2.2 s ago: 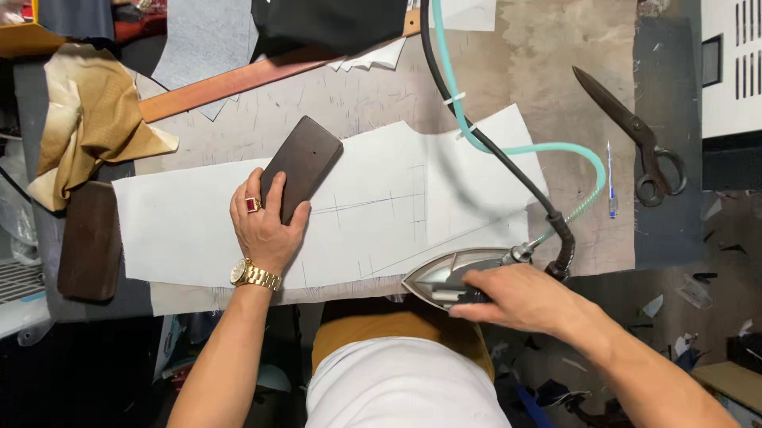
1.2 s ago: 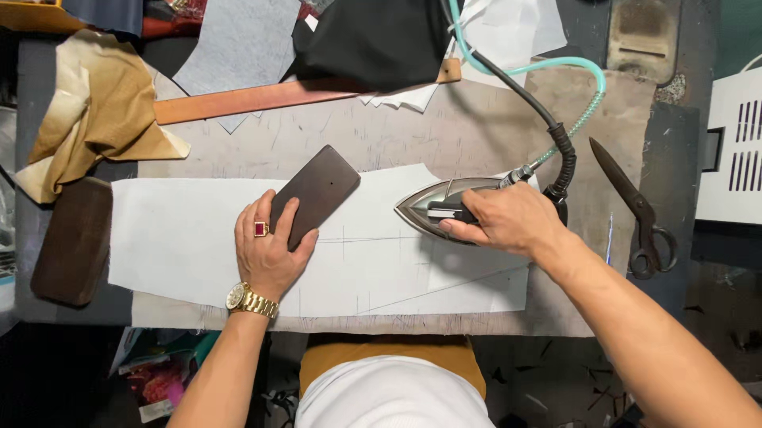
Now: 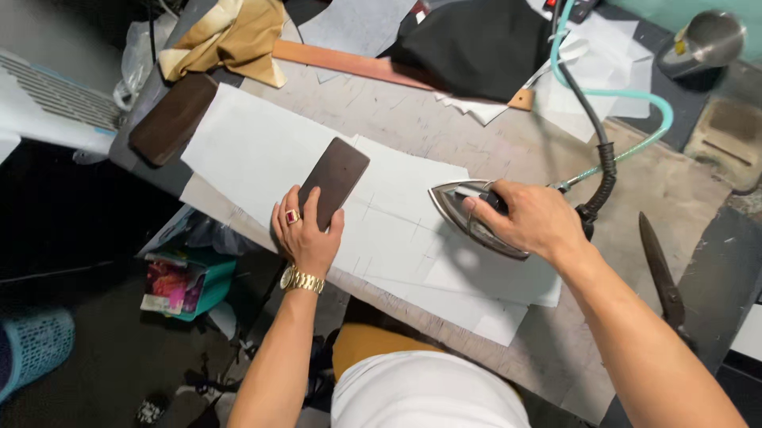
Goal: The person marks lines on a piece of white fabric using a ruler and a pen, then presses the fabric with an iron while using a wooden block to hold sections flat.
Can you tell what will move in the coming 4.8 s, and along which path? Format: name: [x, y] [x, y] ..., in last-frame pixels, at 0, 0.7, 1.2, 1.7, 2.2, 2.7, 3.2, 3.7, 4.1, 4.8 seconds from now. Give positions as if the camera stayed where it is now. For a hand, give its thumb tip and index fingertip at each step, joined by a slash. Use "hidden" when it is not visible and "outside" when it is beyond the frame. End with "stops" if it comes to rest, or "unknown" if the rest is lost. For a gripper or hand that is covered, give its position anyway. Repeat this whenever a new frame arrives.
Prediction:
large dark tailor's scissors: [668, 291] [668, 291] [668, 291] [668, 291] [667, 299] [683, 319] stops
blue and clear ballpoint pen: [620, 332] [620, 332] [620, 332] [620, 332] [620, 332] [620, 332] [620, 332] [615, 362] [621, 371] [665, 339]
right hand: [469, 207]/[501, 214] [465, 194]/[511, 216] [473, 201]/[489, 199] [495, 201]/[510, 187] [652, 310]/[670, 313] [600, 228]/[607, 227] [599, 228]/[614, 226] [624, 312]/[636, 308] [638, 306]/[639, 297] [736, 224]/outside

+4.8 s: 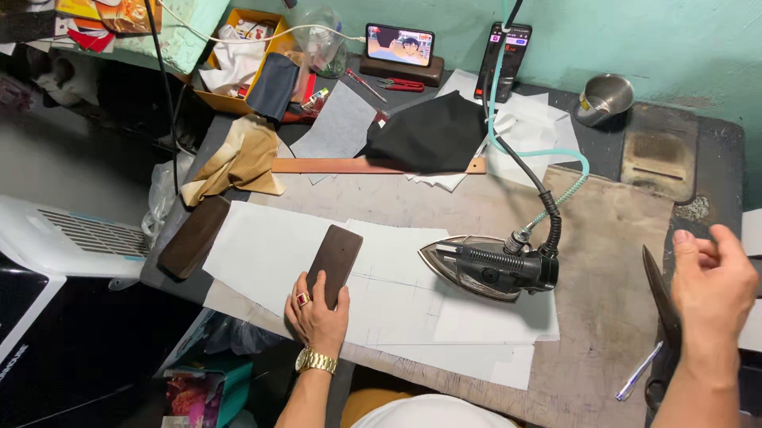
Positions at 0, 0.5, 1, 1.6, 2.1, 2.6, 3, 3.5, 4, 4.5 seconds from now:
steam iron with black handle: [486, 266] [485, 265] [485, 261] [572, 282] [508, 299] [552, 287] [553, 284] stops
dark wooden block with small hole: [332, 265] [340, 258] [470, 312] [474, 247] [394, 242] [396, 241] [394, 240] [393, 242] [380, 253] [380, 253]
left hand: [344, 290]/[324, 274] [353, 281]/[329, 261] [459, 337]/[470, 311] [467, 273]/[470, 247] [398, 267]/[386, 245] [400, 264]/[387, 244] [399, 263]/[386, 243] [397, 266]/[384, 244] [398, 402]/[375, 421] [377, 414]/[365, 420]
right hand: [679, 232]/[714, 228] [470, 253]/[479, 236] [464, 261]/[488, 256] [581, 244]/[588, 263] [498, 268]/[520, 291] [550, 252]/[575, 272] [552, 249]/[572, 265] [551, 245]/[566, 262] stops

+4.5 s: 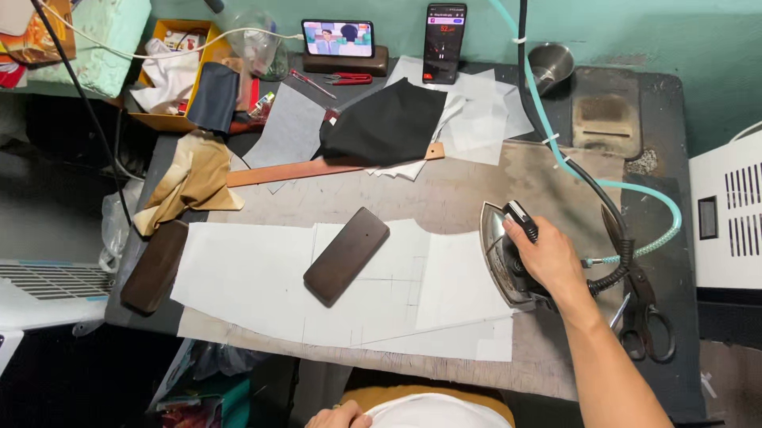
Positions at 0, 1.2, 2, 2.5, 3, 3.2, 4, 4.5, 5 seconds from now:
steam iron with black handle: [517, 256] [519, 258] [525, 252] [588, 219] [589, 220] [585, 224] [461, 273] [450, 280] [449, 283]
dark wooden block with small hole: [346, 256] [352, 252] [449, 278] [519, 271] [496, 245] [485, 245] [358, 220] stops
left hand: [369, 415]/[358, 423] [347, 274]/[336, 253] [454, 305]/[443, 277] [526, 297]/[512, 270] [495, 269]/[495, 241] [487, 269]/[487, 240] [360, 244]/[357, 221] stops
right hand: [507, 220]/[523, 240] [513, 220]/[530, 227] [516, 228]/[530, 232] [584, 184]/[599, 195] [585, 184]/[600, 206] [583, 188]/[595, 209] [448, 260]/[476, 269] [439, 270]/[464, 280] [434, 272]/[457, 269]

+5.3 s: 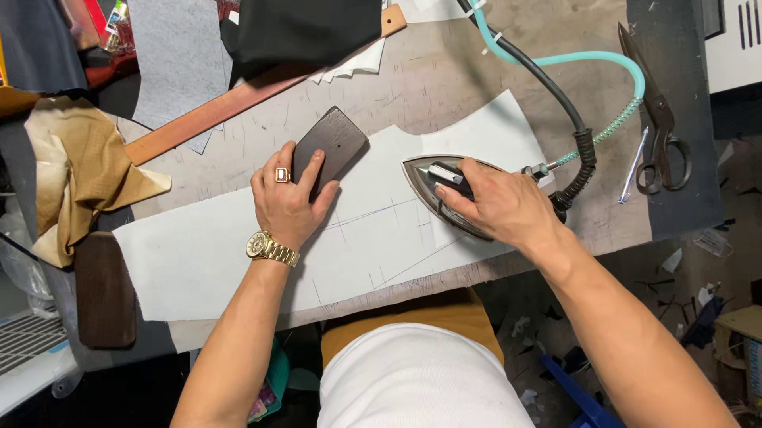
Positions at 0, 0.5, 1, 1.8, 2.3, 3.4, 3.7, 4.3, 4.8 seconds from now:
steam iron with black handle: [464, 197] [460, 204] [459, 210] [457, 222] [456, 228] [455, 240] stops
right hand: [442, 191]/[462, 181] [438, 200]/[456, 187] [436, 209]/[454, 197] [432, 233]/[447, 219] [431, 243]/[445, 230] [430, 261]/[444, 245] stops

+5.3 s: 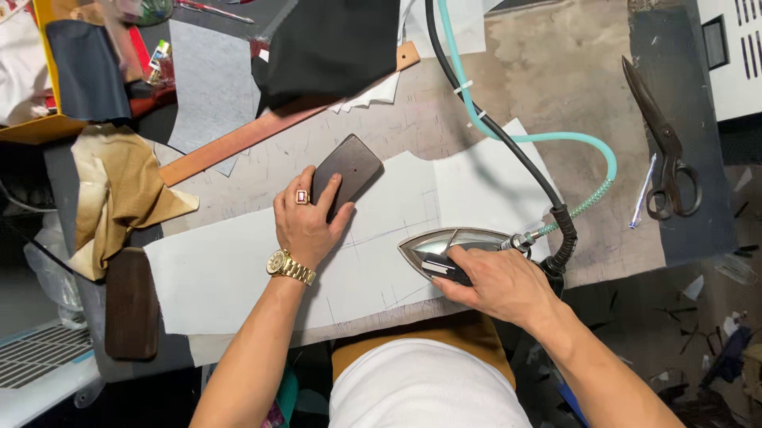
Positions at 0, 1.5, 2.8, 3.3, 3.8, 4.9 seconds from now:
steam iron with black handle: [467, 260] [564, 203] [536, 222] [541, 225] [545, 225] [551, 180]
dark wooden block with small hole: [342, 177] [411, 251] [348, 245] stops
left hand: [351, 202]/[337, 178] [426, 272]/[410, 255] [376, 256]/[352, 252] stops
right hand: [441, 284]/[459, 269] [552, 229]/[573, 212] [530, 262]/[548, 227] [539, 266]/[556, 231] [544, 265]/[561, 233] [532, 167]/[543, 144]

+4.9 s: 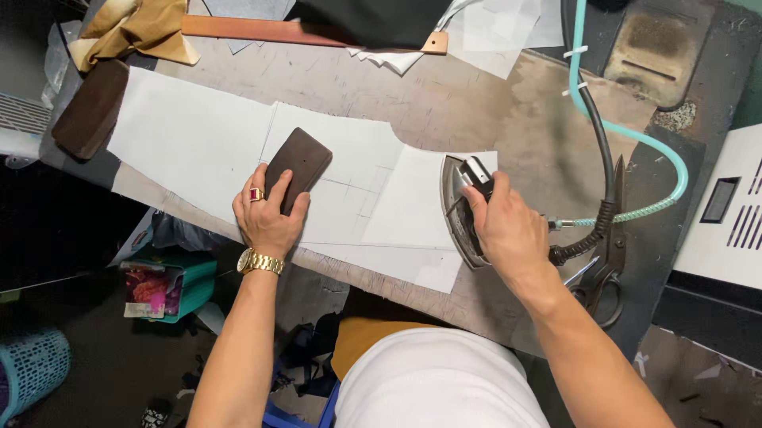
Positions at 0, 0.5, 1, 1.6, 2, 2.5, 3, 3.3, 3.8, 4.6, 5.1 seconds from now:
steam iron with black handle: [479, 212] [506, 201] [577, 166] [578, 155] [596, 157] stops
dark wooden block with small hole: [293, 170] [386, 224] [466, 178] [271, 143] stops
small white interfacing scrap: hidden hidden hidden hidden hidden hidden hidden [479, 46] outside outside outside
translucent white interfacing sheet: [491, 36] [491, 36] [491, 36] [491, 36] [491, 36] [502, 28] outside outside outside outside outside
left hand: [307, 193]/[290, 175] [387, 249]/[384, 223] [462, 204]/[465, 175] [339, 92]/[335, 71] [515, 3]/outside outside outside outside outside outside outside
right hand: [468, 190]/[496, 182] [498, 174]/[525, 174] [583, 125]/[600, 139] [584, 115]/[616, 120] [531, 44]/[542, 41] [516, 43]/[551, 17] [539, 13]/outside [462, 73]/[477, 61] outside outside outside

